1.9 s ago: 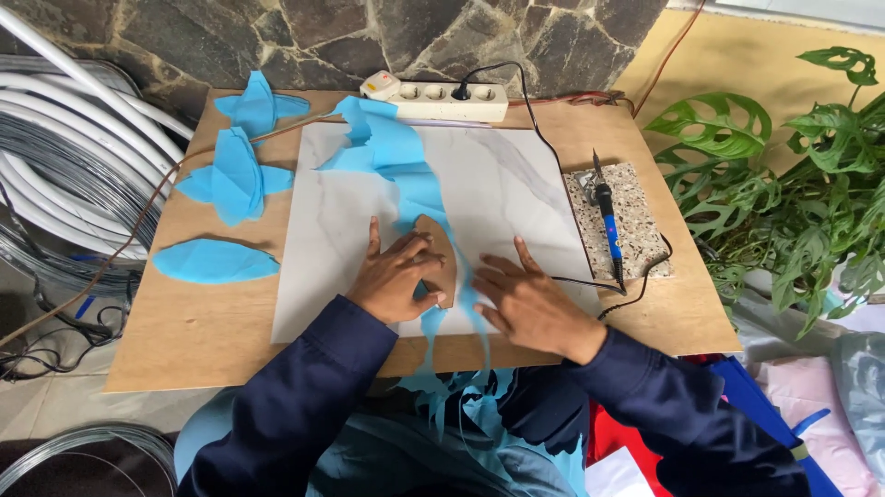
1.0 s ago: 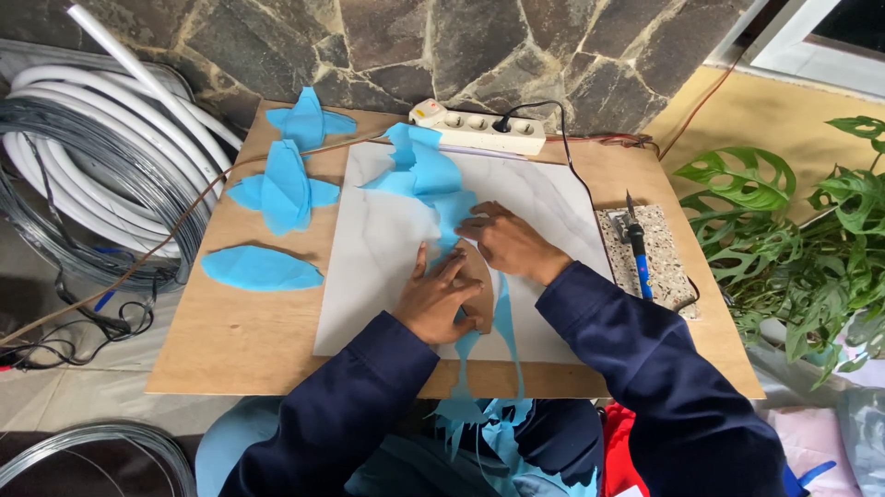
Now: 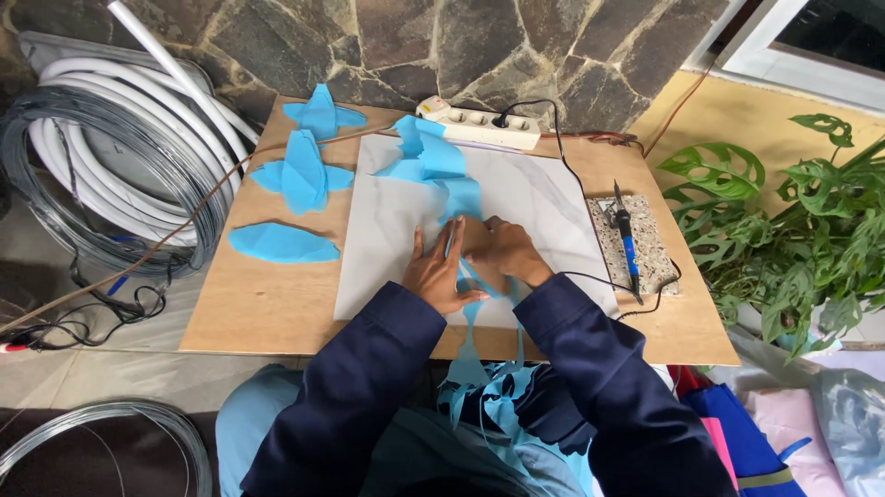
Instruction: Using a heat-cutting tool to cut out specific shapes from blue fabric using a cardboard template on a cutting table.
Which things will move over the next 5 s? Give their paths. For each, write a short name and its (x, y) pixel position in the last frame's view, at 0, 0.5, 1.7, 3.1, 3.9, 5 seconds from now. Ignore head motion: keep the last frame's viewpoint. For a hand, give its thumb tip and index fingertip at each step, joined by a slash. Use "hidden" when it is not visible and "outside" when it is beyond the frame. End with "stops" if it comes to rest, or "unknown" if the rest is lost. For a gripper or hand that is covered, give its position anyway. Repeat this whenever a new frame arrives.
leaf-shaped cardboard template: (480, 250) (534, 230) (510, 275) stops
long blue fabric strip: (456, 200) (458, 203) (460, 203) (460, 203) (461, 201) (442, 236)
blue fabric petal cutout: hidden (493, 242) (385, 241) (289, 235) stops
left hand: (491, 296)/(466, 215) (462, 255)/(447, 210) (379, 230)/(380, 236) (325, 235)/(306, 208) (404, 159)/(416, 189) (418, 134)/(436, 120)
right hand: (468, 259)/(486, 230) (518, 227)/(519, 215) (408, 261)/(416, 265) (487, 216)/(488, 200) (500, 207)/(497, 200) (534, 301)/(530, 305)

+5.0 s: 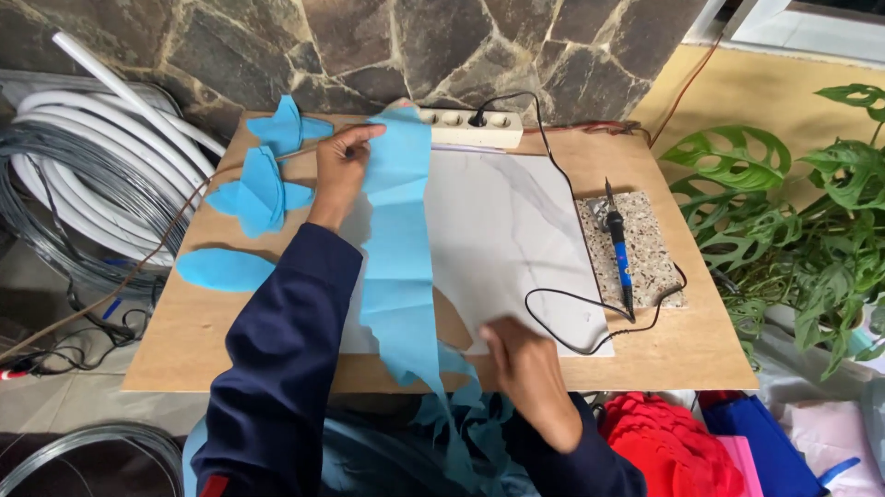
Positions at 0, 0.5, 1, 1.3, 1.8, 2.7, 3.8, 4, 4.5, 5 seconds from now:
leaf-shaped cardboard template: (448, 320) (462, 324) (505, 313) (566, 346) (549, 379) (422, 414) (463, 285) stops
long blue fabric strip: (398, 255) (426, 240) (428, 230) (442, 247) (447, 249) (451, 233) (457, 219) stops
left hand: (366, 145)/(382, 129) (423, 132)/(425, 104) (409, 117)/(408, 92) (432, 173)/(438, 154) (457, 297)/(463, 274) (463, 302)/(468, 259) (464, 330)/(461, 262) (466, 327)/(462, 268) (464, 322)/(462, 266) (463, 317)/(462, 267)
right hand: (486, 333)/(485, 336) (453, 332)/(468, 278) (521, 345)/(526, 350) (577, 384)/(586, 388) (570, 406)/(563, 392) (451, 441)/(467, 438) (482, 303)/(487, 279) (495, 303)/(497, 275) (477, 326)/(473, 312) (483, 323)/(474, 314)

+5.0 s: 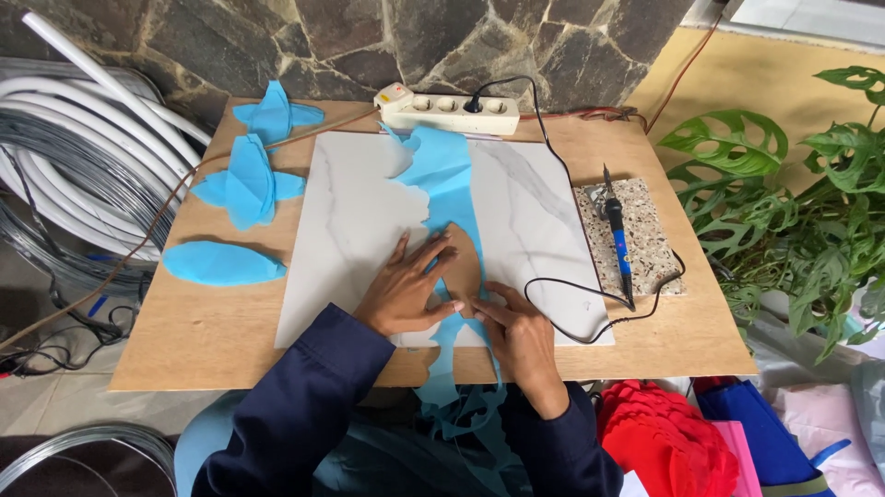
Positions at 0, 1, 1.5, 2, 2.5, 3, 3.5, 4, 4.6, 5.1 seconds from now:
blue-handled soldering iron: (617, 229) (617, 229) (617, 229) (617, 229) (621, 233) (656, 234) (550, 241) (527, 238) (523, 239) (527, 246)
right hand: (480, 312)/(471, 302) (482, 310)/(471, 301) (479, 313)/(468, 305) (499, 336)/(491, 319) (635, 248)/(621, 245) (657, 255)/(650, 244) (541, 244)/(546, 234) (520, 235)/(526, 229) (519, 235)/(523, 230) (522, 243)/(527, 242)

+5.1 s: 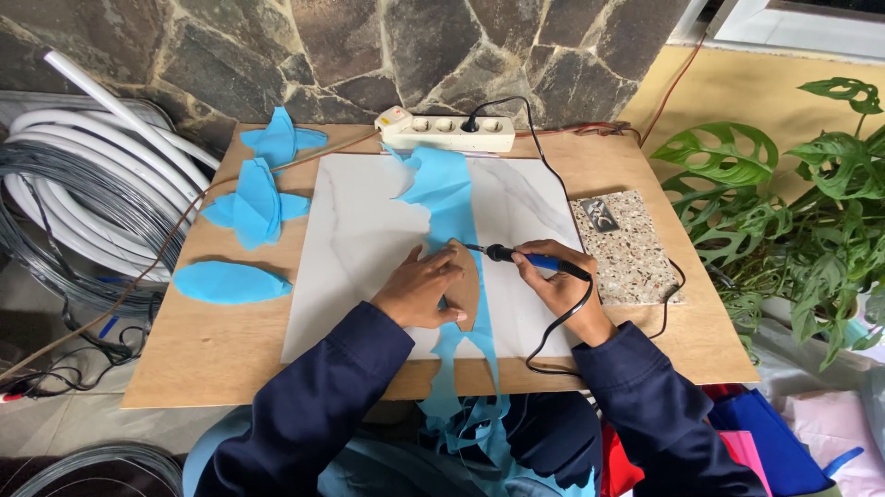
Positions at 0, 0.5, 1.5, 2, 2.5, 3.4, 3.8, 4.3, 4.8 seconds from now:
blue-handled soldering iron: (520, 257) (522, 280) (509, 337) (502, 364) (497, 378) (528, 369) (529, 250) (510, 256) (510, 258)
right hand: (515, 254)/(520, 253) (512, 277)/(518, 275) (498, 339)/(500, 328) (489, 369)/(492, 359) (491, 385)/(487, 369) (522, 378)/(525, 361) (525, 253)/(531, 242) (500, 255)/(509, 249) (499, 257)/(509, 252)

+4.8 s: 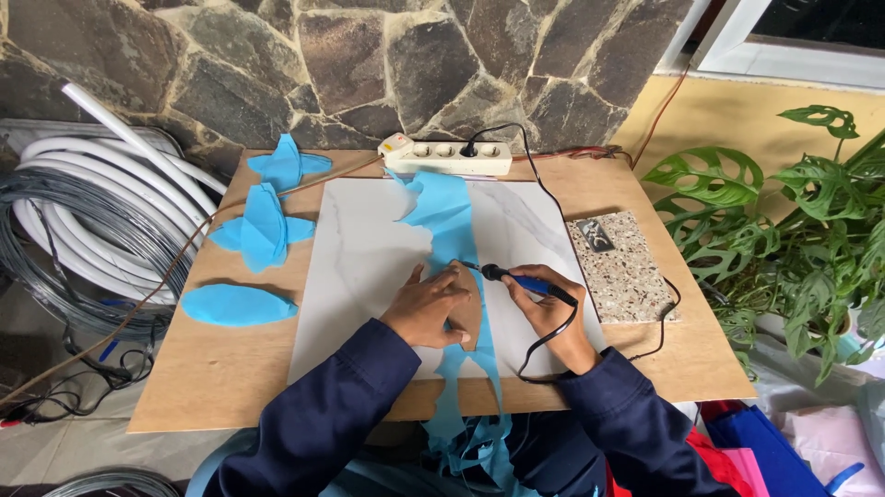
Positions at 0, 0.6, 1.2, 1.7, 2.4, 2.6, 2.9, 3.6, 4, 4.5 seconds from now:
blue-handled soldering iron: (513, 279) (525, 318) (520, 359) (511, 385) (547, 373) (579, 308) (538, 293) (515, 170) (461, 238) (451, 243)
right hand: (503, 278)/(512, 274) (515, 316)/(519, 314) (505, 361)/(509, 360) (506, 392)/(503, 377) (535, 380)/(540, 357) (567, 319)/(574, 307) (537, 305)/(537, 293) (492, 172)/(501, 162) (448, 235)/(455, 236) (442, 238)/(451, 239)

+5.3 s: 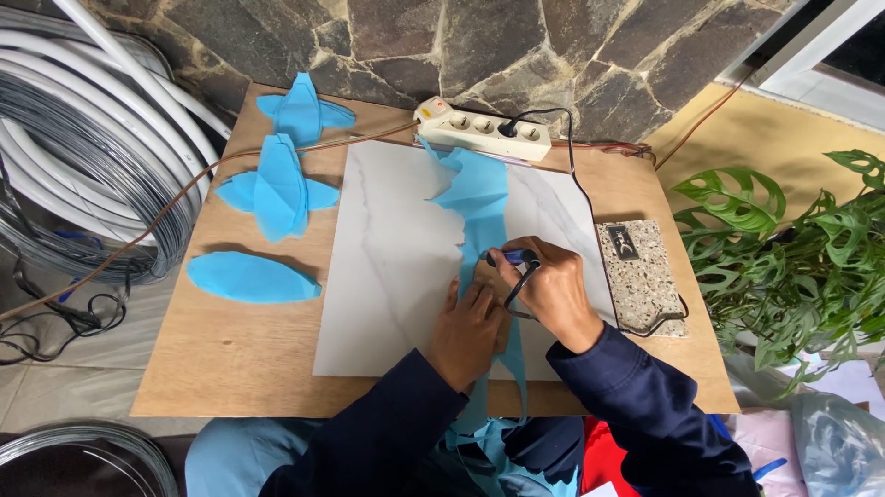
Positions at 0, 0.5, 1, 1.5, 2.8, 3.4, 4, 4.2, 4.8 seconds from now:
blue-handled soldering iron: (506, 257) (506, 272) (509, 284) (512, 300) (547, 292) (619, 369) (537, 356) (534, 354) (527, 368)
left hand: (500, 322)/(501, 306) (503, 326)/(495, 302) (497, 335)/(487, 307) (503, 324)/(488, 305) (502, 327)/(491, 310) (463, 305)/(491, 288) (469, 303)/(485, 273) stops
right hand: (496, 251)/(505, 256) (490, 264)/(501, 269) (497, 275)/(504, 280) (500, 293)/(504, 297) (533, 286)/(537, 292) (609, 358)/(612, 363) (528, 344)/(533, 348) (522, 345)/(528, 346) (516, 358)/(523, 361)

